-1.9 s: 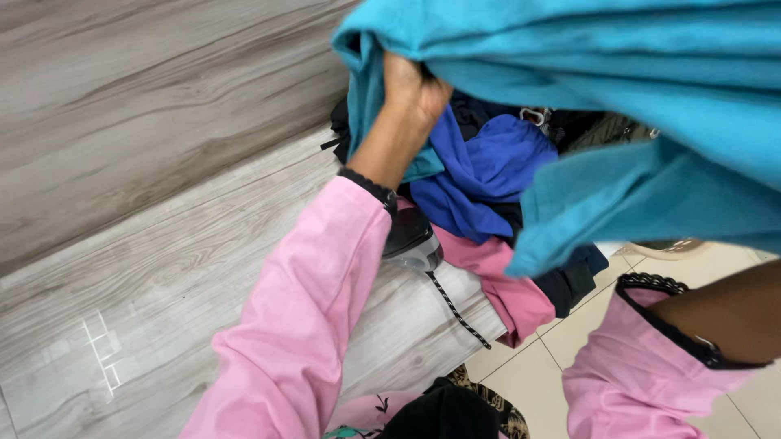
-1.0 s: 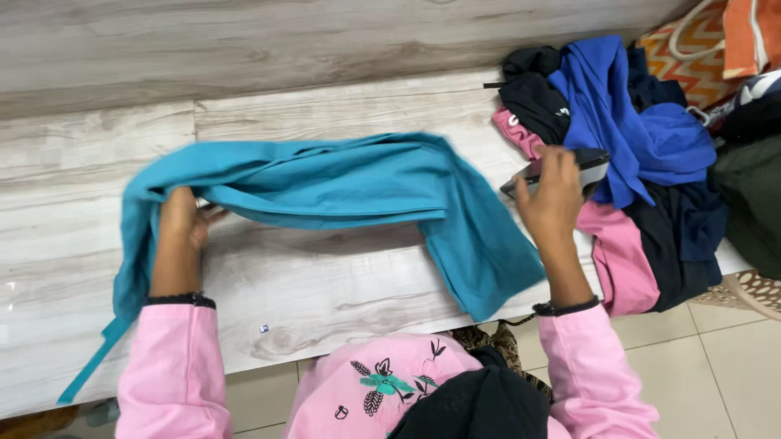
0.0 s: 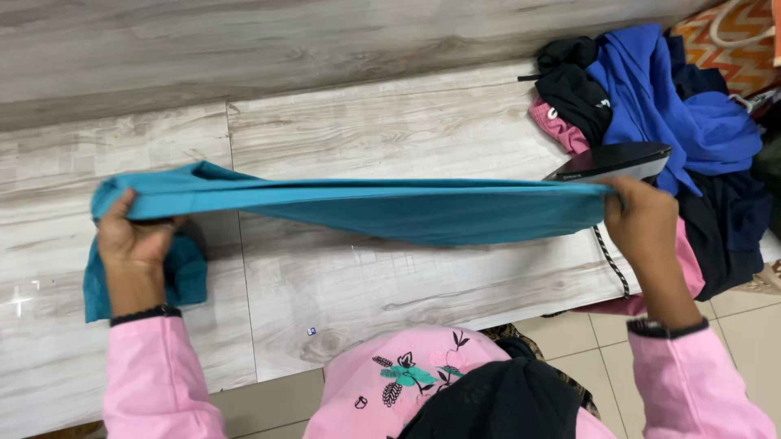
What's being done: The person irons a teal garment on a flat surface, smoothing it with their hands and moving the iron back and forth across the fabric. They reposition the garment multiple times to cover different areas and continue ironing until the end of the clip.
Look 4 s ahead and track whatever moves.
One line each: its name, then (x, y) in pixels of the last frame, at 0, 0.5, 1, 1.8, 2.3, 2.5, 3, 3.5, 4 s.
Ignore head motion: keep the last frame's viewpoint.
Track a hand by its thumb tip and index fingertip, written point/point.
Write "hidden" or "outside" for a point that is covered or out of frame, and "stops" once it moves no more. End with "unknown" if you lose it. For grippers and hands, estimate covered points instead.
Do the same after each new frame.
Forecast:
teal drawstring trousers: (342, 205) (369, 169) (373, 212) stops
grey and black corded iron: (616, 165) (616, 165) (606, 183) (512, 216) (461, 224) (465, 216) (482, 218) (533, 222) (552, 222)
left hand: (130, 193)/(145, 180) (134, 266)/(131, 241) (349, 248)/(328, 221) (410, 284)/(378, 247) (399, 231)/(383, 208) (424, 236)/(409, 205) stops
right hand: (610, 192)/(599, 184) (587, 198)/(573, 196) (587, 227)/(622, 205) (513, 209)/(525, 197) (456, 212)/(462, 185) (460, 202)/(468, 175) (477, 204)/(485, 177) (531, 208)/(543, 183) (554, 205)/(568, 183)

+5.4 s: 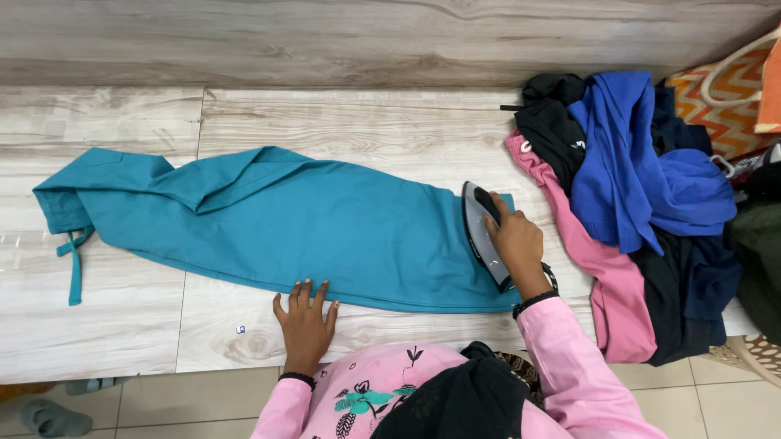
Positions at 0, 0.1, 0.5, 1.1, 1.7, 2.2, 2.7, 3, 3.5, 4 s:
grey and black corded iron: (489, 233) (492, 227) (503, 217) (417, 218) (399, 254) (401, 244) (416, 245) (380, 242) (520, 227) (430, 208)
left hand: (335, 303)/(324, 282) (340, 295)/(327, 280) (406, 281)/(412, 254) (348, 270)/(345, 253) (329, 269)/(323, 249) (323, 261)/(320, 252) (315, 264)/(308, 245) (314, 262)/(305, 241) (314, 262)/(315, 243) (328, 258)/(317, 241)
right hand: (485, 219)/(494, 192) (490, 212)/(500, 187) (503, 201)/(518, 176) (414, 205)/(423, 178) (389, 265)/(380, 235) (393, 249)/(385, 221) (404, 251)/(400, 222) (368, 241)/(367, 214) (518, 207)/(537, 192) (425, 194)/(433, 168)

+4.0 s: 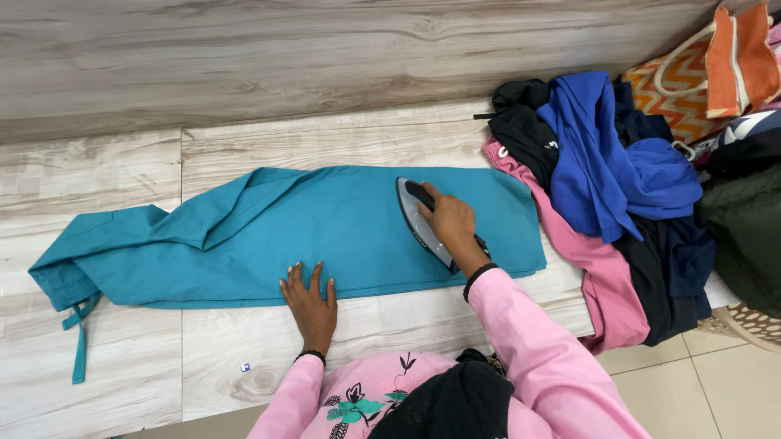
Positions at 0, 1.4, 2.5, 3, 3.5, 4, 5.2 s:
teal drawstring trousers: (299, 233) (299, 233) (295, 245) (282, 234) (302, 232) (311, 235) (335, 246)
grey and black corded iron: (426, 222) (447, 230) (400, 250) (403, 228) (495, 237) (520, 212) (397, 268)
left hand: (330, 280)/(319, 263) (356, 295)/(352, 279) (411, 311)/(415, 300) (174, 281)/(141, 284) (430, 294)/(435, 259) (453, 274)/(463, 248) (173, 292)/(160, 269)
right hand: (419, 209)/(425, 183) (439, 221)/(435, 196) (394, 258)/(386, 234) (395, 218)/(398, 192) (490, 224)/(504, 205) (516, 203)/(532, 180) (390, 265)/(392, 237)

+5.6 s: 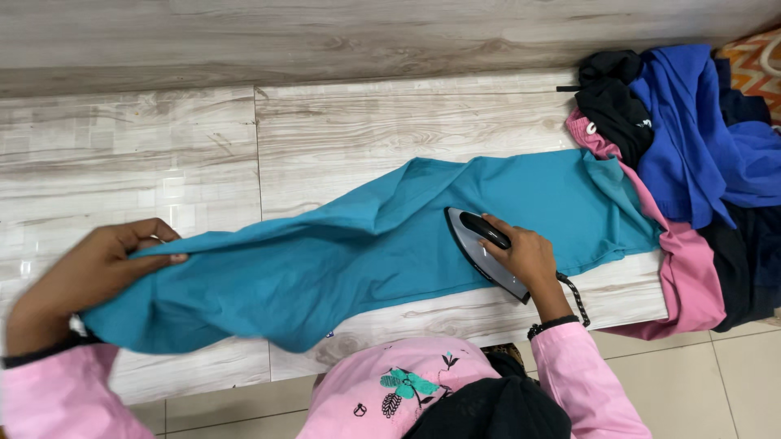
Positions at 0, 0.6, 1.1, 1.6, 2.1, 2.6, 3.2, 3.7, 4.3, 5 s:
grey and black corded iron: (487, 250) (476, 247) (355, 229) (331, 226) (356, 192) (426, 189) (477, 202) (528, 223) (478, 254) (402, 280)
left hand: (179, 261)/(175, 258) (354, 261)/(328, 232) (318, 286)/(286, 263) (316, 283)/(285, 260) (317, 285)/(288, 263) (315, 290)/(285, 266) (390, 262)/(370, 230) (382, 259)/(363, 234) (352, 270)/(340, 246) (289, 296)/(262, 291)
right hand: (481, 243)/(486, 214) (474, 245)/(486, 219) (349, 234)/(346, 206) (325, 236)/(319, 207) (345, 185)/(351, 157) (418, 175)/(432, 153) (473, 187)/(486, 164) (523, 209)/(536, 186) (473, 248)/(479, 220) (397, 290)/(393, 260)

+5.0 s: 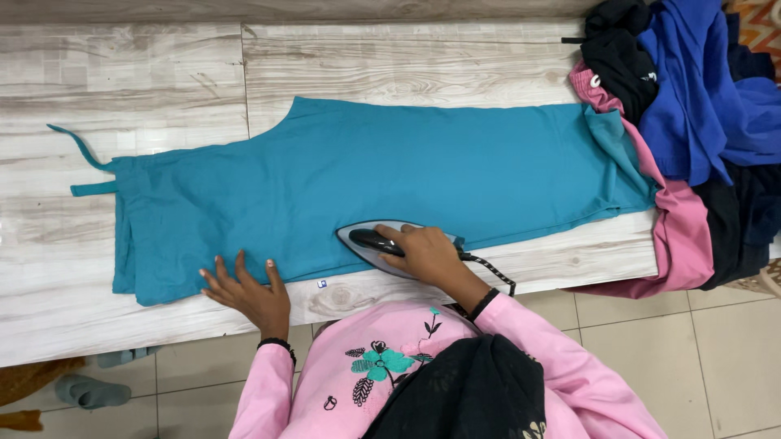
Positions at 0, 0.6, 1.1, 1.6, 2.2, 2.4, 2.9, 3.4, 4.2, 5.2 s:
teal drawstring trousers: (369, 187) (369, 187) (369, 187) (369, 187) (369, 187) (369, 187) (369, 187) (369, 187) (369, 187) (411, 178)
grey and black corded iron: (388, 248) (440, 204) (348, 210) (335, 207) (302, 145) (303, 140) (370, 134) (352, 219) (548, 194) (499, 172)
left hand: (269, 259)/(241, 253) (164, 274)/(135, 279) (166, 270)/(150, 282) (158, 274)/(146, 283) (151, 280)/(138, 285) (149, 281)/(140, 287) (152, 285)/(141, 292) (149, 285)/(137, 293) (433, 207)/(410, 173) (523, 231)/(521, 219)
right hand: (382, 257)/(379, 226) (429, 196)/(438, 168) (345, 213)/(338, 183) (327, 211)/(321, 181) (293, 138)/(293, 108) (292, 130)/(296, 99) (359, 119)/(370, 92) (345, 222)/(342, 191) (545, 181)/(565, 161) (500, 167)/(513, 128)

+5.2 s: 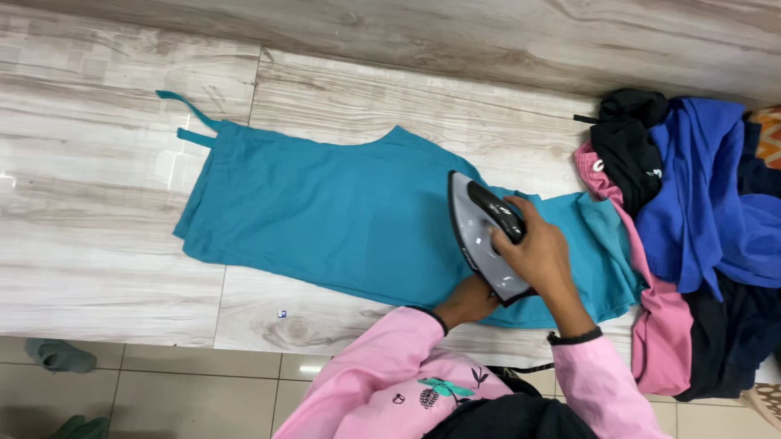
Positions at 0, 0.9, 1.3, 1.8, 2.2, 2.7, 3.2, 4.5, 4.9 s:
grey and black corded iron: (489, 235) (364, 197) (328, 193) (286, 177) (262, 171) (245, 229) (252, 253) (266, 263) (343, 245)
left hand: (505, 294)/(506, 280) (207, 243)/(193, 250) (191, 238)/(184, 241) (190, 238)/(184, 244) (188, 238)/(182, 241) (180, 242)/(177, 248) (179, 242)/(174, 246) (197, 238)/(186, 246) (194, 239)/(186, 249)
right hand: (491, 231)/(509, 196) (354, 188)/(373, 171) (321, 187)/(337, 168) (273, 170)/(292, 151) (248, 166)/(265, 145) (240, 238)/(246, 211) (245, 267)/(249, 240) (255, 275)/(261, 248) (339, 248)/(346, 218)

